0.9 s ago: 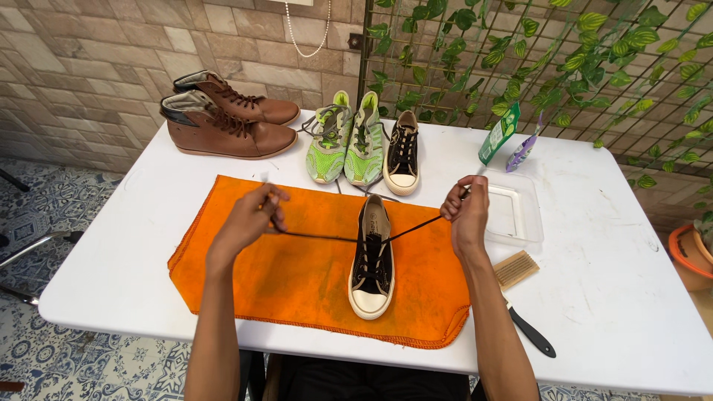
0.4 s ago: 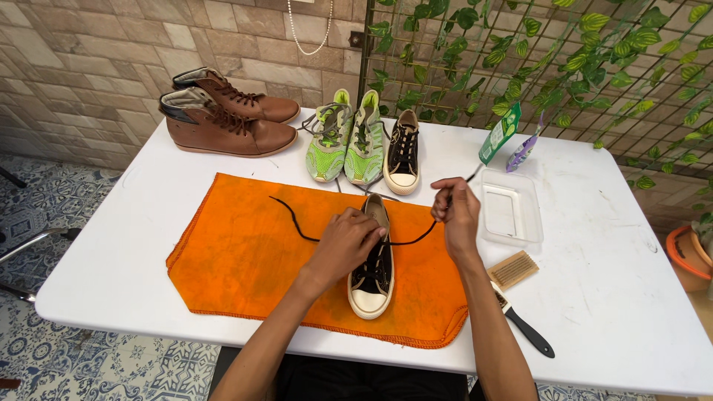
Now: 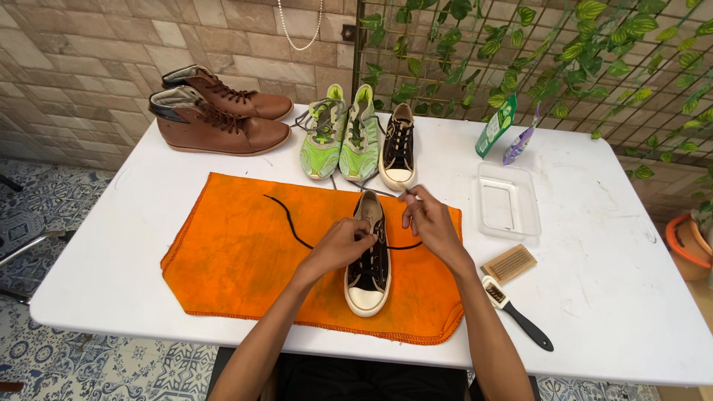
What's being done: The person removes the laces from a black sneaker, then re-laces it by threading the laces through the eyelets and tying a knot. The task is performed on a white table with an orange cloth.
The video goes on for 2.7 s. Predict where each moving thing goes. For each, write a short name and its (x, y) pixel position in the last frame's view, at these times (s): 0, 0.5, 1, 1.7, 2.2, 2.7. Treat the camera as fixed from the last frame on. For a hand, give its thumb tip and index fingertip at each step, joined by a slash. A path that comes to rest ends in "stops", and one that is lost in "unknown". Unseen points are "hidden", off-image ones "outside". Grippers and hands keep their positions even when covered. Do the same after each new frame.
black shoelace: (374, 250) (368, 250) (368, 249) (370, 247) (355, 234) (365, 248)
left hand: (373, 236)/(371, 246) (369, 236)/(376, 244) (365, 230)/(371, 244) (367, 229)/(368, 232) (279, 190)/(277, 169) (366, 237)/(366, 240)
right hand: (410, 197)/(398, 199) (395, 240)/(401, 253) (390, 239)/(401, 253) (385, 232)/(369, 219) (383, 244)/(373, 237) (384, 239)/(371, 232)

